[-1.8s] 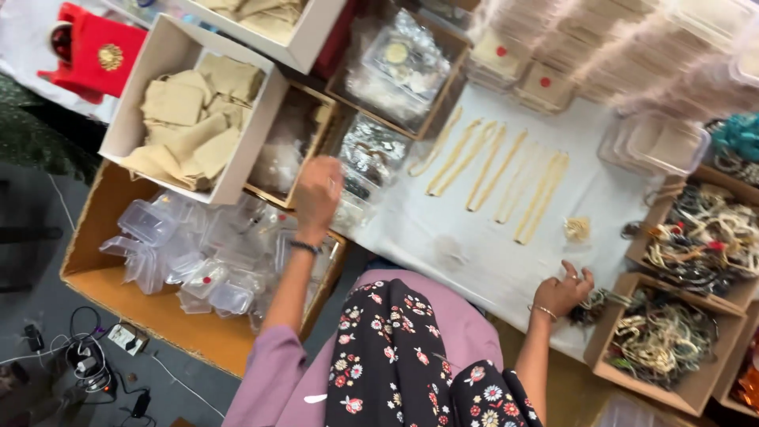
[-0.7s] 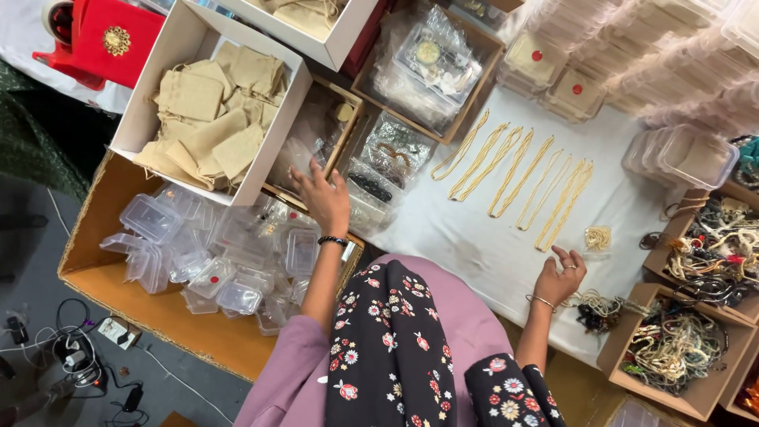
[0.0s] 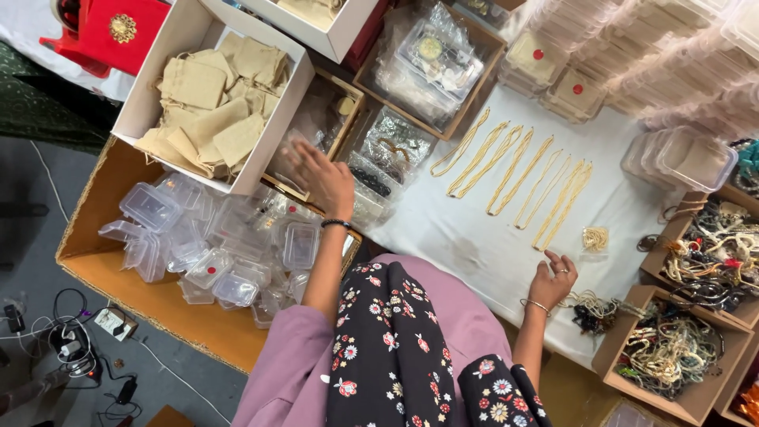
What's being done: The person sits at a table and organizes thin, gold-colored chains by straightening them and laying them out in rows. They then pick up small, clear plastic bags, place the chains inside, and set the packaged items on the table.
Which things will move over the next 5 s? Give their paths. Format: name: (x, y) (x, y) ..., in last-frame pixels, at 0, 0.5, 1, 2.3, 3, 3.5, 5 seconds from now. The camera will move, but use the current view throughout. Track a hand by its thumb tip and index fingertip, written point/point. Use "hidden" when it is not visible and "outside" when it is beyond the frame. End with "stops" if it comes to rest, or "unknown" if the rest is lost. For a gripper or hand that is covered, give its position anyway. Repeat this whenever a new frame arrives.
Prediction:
thick gold chain: (563, 204) (563, 204) (563, 204) (577, 229) (554, 270) hidden (557, 212)
small clear plastic bag: hidden hidden (341, 147) (466, 226) stops
left hand: (334, 163)/(297, 141) (334, 164)/(300, 145) (343, 155)/(324, 135) (547, 254)/(552, 279) (587, 246)/(591, 276) (534, 276)/(533, 267) (566, 195)/(579, 204)
right hand: (543, 263)/(547, 252) (540, 263)/(545, 252) (537, 265)/(542, 254) (565, 278)/(564, 275) (593, 257)/(592, 254) (548, 282)/(554, 236) (572, 223)/(592, 201)

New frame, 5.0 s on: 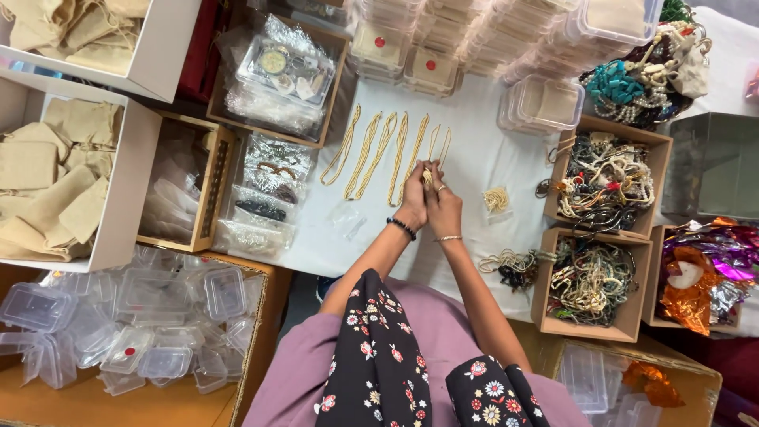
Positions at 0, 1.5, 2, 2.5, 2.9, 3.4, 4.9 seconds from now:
thick gold chain: (428, 179) (411, 206) (422, 211) (428, 210) (430, 210) (429, 211) hidden
small clear plastic bag: (346, 221) (367, 218) (408, 204) (412, 192) (421, 195) (418, 199) (431, 211)
left hand: (421, 162)/(434, 167) (374, 212)/(373, 206) (413, 206)/(413, 201) (411, 193)/(415, 183) (421, 200)/(421, 192) (419, 197)/(416, 193) (416, 232)/(446, 203)
right hand: (428, 187)/(437, 161) (415, 204)/(410, 195) (431, 213)/(419, 201) (438, 208)/(427, 192) (439, 203)/(427, 192) (441, 206)/(427, 197) (440, 218)/(437, 218)

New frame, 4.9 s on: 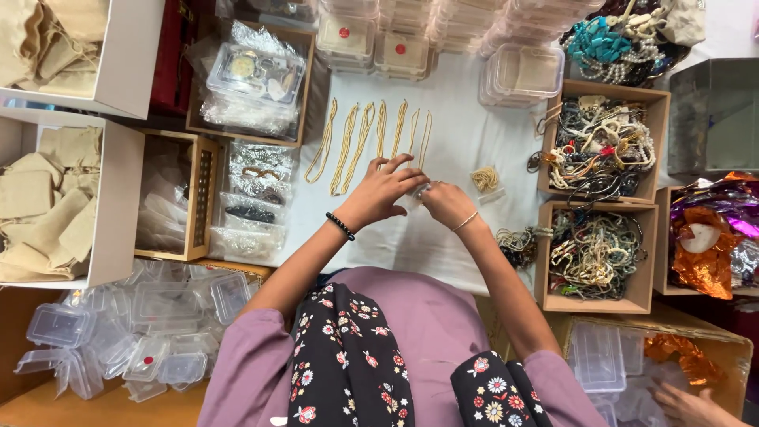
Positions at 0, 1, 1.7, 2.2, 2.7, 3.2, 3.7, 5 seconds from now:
small clear plastic bag: (419, 191) (400, 193) (412, 195) (417, 191) (416, 187) stops
left hand: (401, 214)/(426, 180) (405, 203)/(403, 177) (412, 214)/(417, 185) (420, 207)/(423, 176) (414, 199)/(420, 161) (424, 197)/(422, 152) stops
right hand: (429, 198)/(426, 198) (409, 193)/(406, 179) (406, 203)/(407, 187) (420, 194)/(426, 178) (435, 188)/(431, 175) (430, 182)/(425, 168) (424, 177)/(410, 171) (441, 190)/(422, 188)

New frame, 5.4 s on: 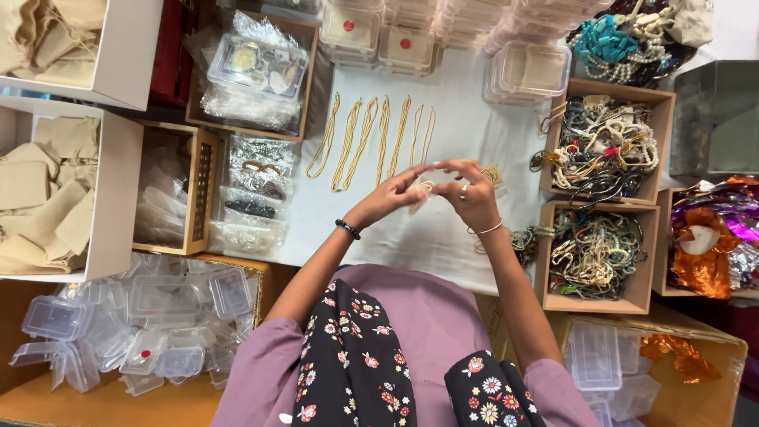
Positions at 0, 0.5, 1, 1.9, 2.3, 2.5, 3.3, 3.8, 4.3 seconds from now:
thick gold chain: (421, 189) (420, 183) (421, 182) (422, 184) (421, 184) (420, 184) (421, 193) (497, 155) (497, 155)
small clear plastic bag: (420, 192) (423, 182) (424, 180) (423, 183) (423, 183) (422, 183) (424, 192) (499, 158) (499, 158)
left hand: (425, 193)/(433, 165) (430, 194)/(429, 178) (433, 193)/(430, 177) (436, 195)/(438, 178) (435, 195)/(436, 179) (434, 196)/(434, 182) (437, 208)/(428, 201) (375, 214)/(374, 213) (391, 191)/(408, 209)
right hand: (435, 190)/(434, 188) (455, 199)/(432, 181) (461, 198)/(437, 175) (460, 194)/(431, 177) (454, 198)/(426, 179) (464, 195)/(428, 173) (433, 190)/(434, 174) (451, 178)/(447, 178) (404, 204)/(400, 195)

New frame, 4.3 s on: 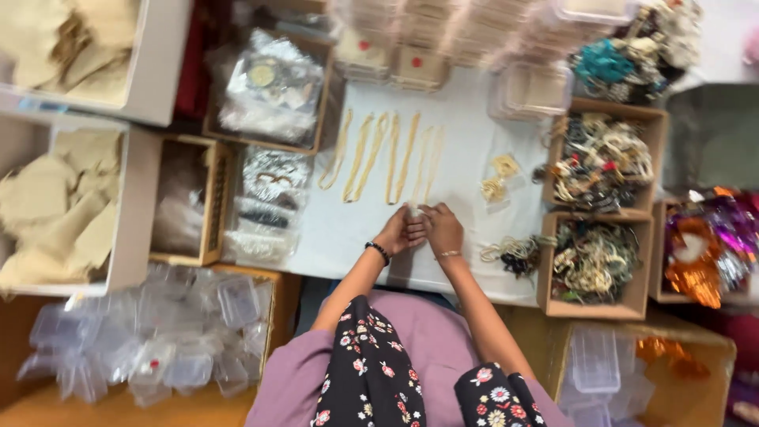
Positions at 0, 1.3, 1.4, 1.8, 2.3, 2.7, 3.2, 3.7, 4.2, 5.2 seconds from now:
thin gold chain: (428, 166) (475, 231) (470, 227) (489, 227) (478, 224) (470, 210) (443, 205) (424, 208) (435, 212) (379, 221)
left hand: (406, 202)/(423, 220) (451, 236)/(453, 238) (448, 232)/(445, 232) (454, 219)/(458, 225) (447, 189)/(468, 199) (446, 182)/(459, 190) (433, 180)/(445, 185) (425, 179)/(445, 172) (186, 211)/(187, 208) (222, 200)/(215, 203)
right hand: (423, 217)/(420, 207) (469, 225)/(468, 219) (466, 230)/(468, 210) (468, 228)/(465, 203) (471, 212)/(466, 201) (470, 217)/(461, 199) (443, 208)/(446, 193) (435, 205)/(438, 196) (454, 211)/(456, 206) (417, 216)/(418, 204)

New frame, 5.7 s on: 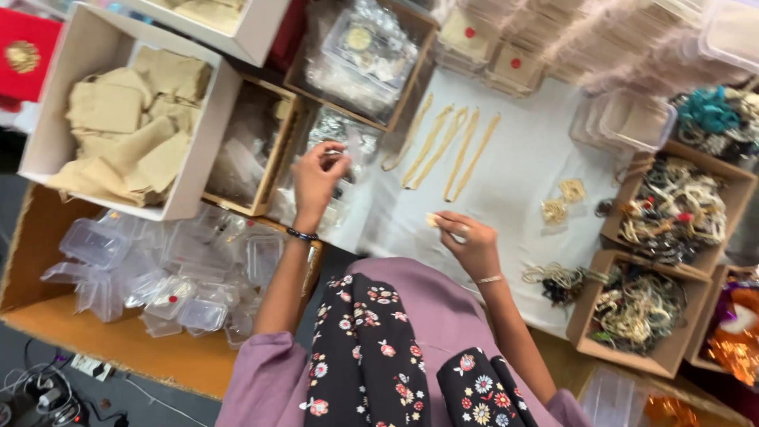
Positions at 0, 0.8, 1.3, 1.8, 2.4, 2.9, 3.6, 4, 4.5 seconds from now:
thin gold chain: (433, 221) (462, 206) (460, 202) (450, 213) (462, 209) (476, 210) (485, 190) (480, 193) (471, 196)
small clear plastic bag: (340, 155) (455, 185) (445, 166) (452, 174) (460, 192) (448, 188) (455, 195) (463, 195) (466, 196)
left hand: (347, 158)/(342, 147) (455, 199)/(446, 183) (457, 192)/(462, 180) (449, 187)/(453, 174) (445, 211)/(483, 176) (454, 206)/(457, 174) (463, 217)/(465, 179) (473, 216)/(473, 177) (477, 211)/(476, 179)
right hand: (444, 226)/(442, 215) (473, 213)/(461, 196) (472, 212)/(456, 192) (460, 219)/(447, 189) (476, 210)/(467, 201) (489, 212)/(466, 176) (492, 194)/(486, 176) (488, 195)/(486, 183) (480, 200)/(475, 184)

